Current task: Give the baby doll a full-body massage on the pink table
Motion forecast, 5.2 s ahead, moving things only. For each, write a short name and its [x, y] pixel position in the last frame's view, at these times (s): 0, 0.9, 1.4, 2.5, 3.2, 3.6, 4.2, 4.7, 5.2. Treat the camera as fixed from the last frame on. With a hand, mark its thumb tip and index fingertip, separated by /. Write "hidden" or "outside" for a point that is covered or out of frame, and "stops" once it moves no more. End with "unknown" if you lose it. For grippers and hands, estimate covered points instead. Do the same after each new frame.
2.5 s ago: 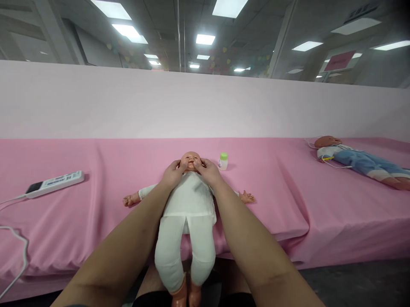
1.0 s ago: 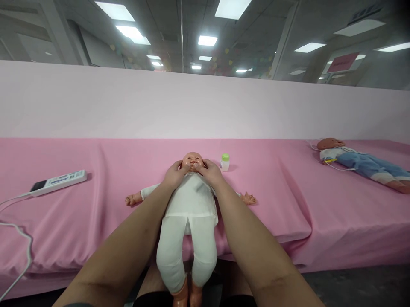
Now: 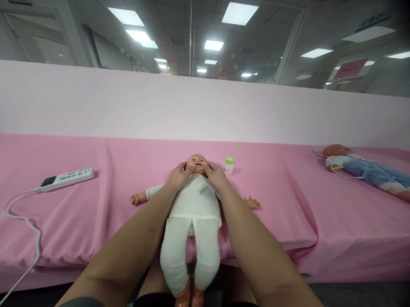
right hand: [203, 163]/[201, 163] [201, 165]/[201, 163] [199, 168]/[202, 163] [201, 165]/[202, 162] [196, 169]/[203, 161] [197, 167]/[204, 161] [198, 167]/[204, 161] [202, 163]/[202, 162] [197, 169]/[202, 163]

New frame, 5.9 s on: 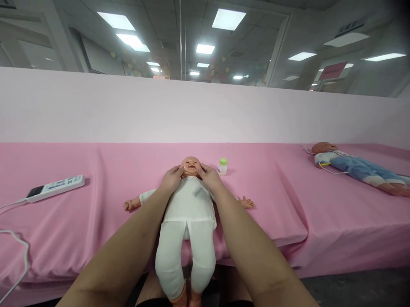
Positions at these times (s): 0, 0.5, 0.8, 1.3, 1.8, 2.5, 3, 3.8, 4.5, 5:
left hand: [185, 166]/[188, 169] [190, 171]/[185, 168] [188, 168]/[187, 168] [188, 169]/[188, 168] [182, 164]/[181, 164] unknown
right hand: [196, 167]/[196, 164] [191, 172]/[197, 166] [198, 166]/[195, 165] [195, 169]/[196, 165] [201, 165]/[200, 164] [220, 168]/[220, 155] [220, 170]/[221, 157] [149, 204]/[159, 173] [154, 199]/[166, 175] [153, 202]/[168, 174]

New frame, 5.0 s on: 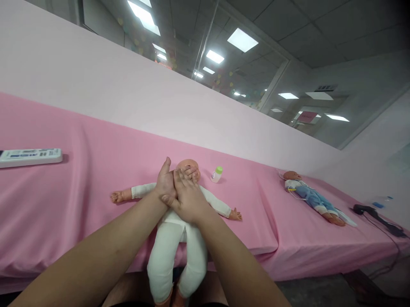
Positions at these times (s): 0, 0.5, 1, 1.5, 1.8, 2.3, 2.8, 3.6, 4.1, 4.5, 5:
baby doll in white outfit: [181, 219] [181, 219] [179, 214] [178, 207] [177, 208] [175, 210] [178, 211] [179, 205] stops
left hand: [169, 157]/[193, 162] [178, 159]/[197, 164] [184, 213]/[189, 211] [184, 197]/[188, 196] [188, 203]/[195, 195] [187, 191]/[188, 180] [177, 181]/[173, 182] [191, 206]/[201, 197] [188, 189]/[187, 179] [181, 183]/[181, 177] [179, 183]/[180, 176]
right hand: [159, 198]/[173, 171] [158, 209]/[176, 175] [194, 239]/[185, 214] [189, 204]/[187, 183] [200, 188]/[196, 179] [201, 189]/[196, 182] [197, 215]/[190, 213] [205, 185]/[202, 191] [204, 185]/[199, 185] [198, 207]/[190, 203] [198, 189]/[196, 183]

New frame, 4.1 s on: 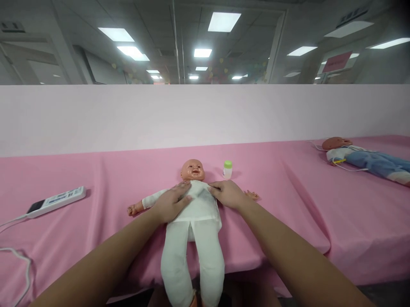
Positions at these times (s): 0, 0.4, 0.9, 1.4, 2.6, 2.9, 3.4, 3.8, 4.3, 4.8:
left hand: [191, 196]/[191, 185] [184, 191]/[185, 184] [182, 191]/[184, 183] [199, 226]/[212, 217] [185, 192]/[186, 185] [185, 193]/[185, 186] [177, 194]/[181, 192] [156, 198]/[152, 198] [152, 187]/[147, 179] [147, 186]/[145, 183]
right hand: [209, 187]/[206, 188] [195, 217]/[186, 214] [201, 194]/[201, 186] [206, 190]/[208, 193] [194, 210]/[191, 192] [205, 192]/[206, 188] [216, 192]/[214, 190] [246, 201]/[241, 196] [239, 182]/[240, 179] [239, 178]/[237, 178]

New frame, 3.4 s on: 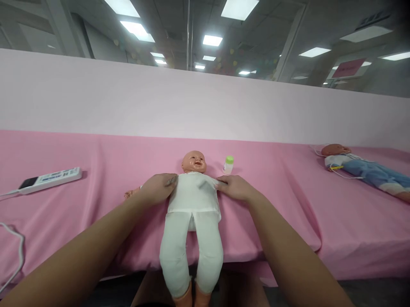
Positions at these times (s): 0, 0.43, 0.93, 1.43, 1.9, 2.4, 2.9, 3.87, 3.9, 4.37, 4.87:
left hand: [177, 183]/[181, 182] [154, 186]/[150, 185] [151, 174]/[146, 166] [146, 173]/[144, 170] [149, 173]/[146, 173] [146, 174]/[148, 170] [148, 171]/[148, 172] [148, 170]/[147, 171] [148, 170]/[147, 171] [147, 173]/[148, 168] [146, 170]/[146, 169]
right hand: [216, 185]/[214, 183] [244, 196]/[240, 191] [240, 177]/[240, 174] [239, 173]/[237, 173] [236, 175]/[235, 174] [239, 174]/[239, 176] [236, 174]/[238, 177] [235, 174]/[237, 178] [235, 174]/[236, 178] [237, 177]/[234, 175] [236, 173]/[238, 179]

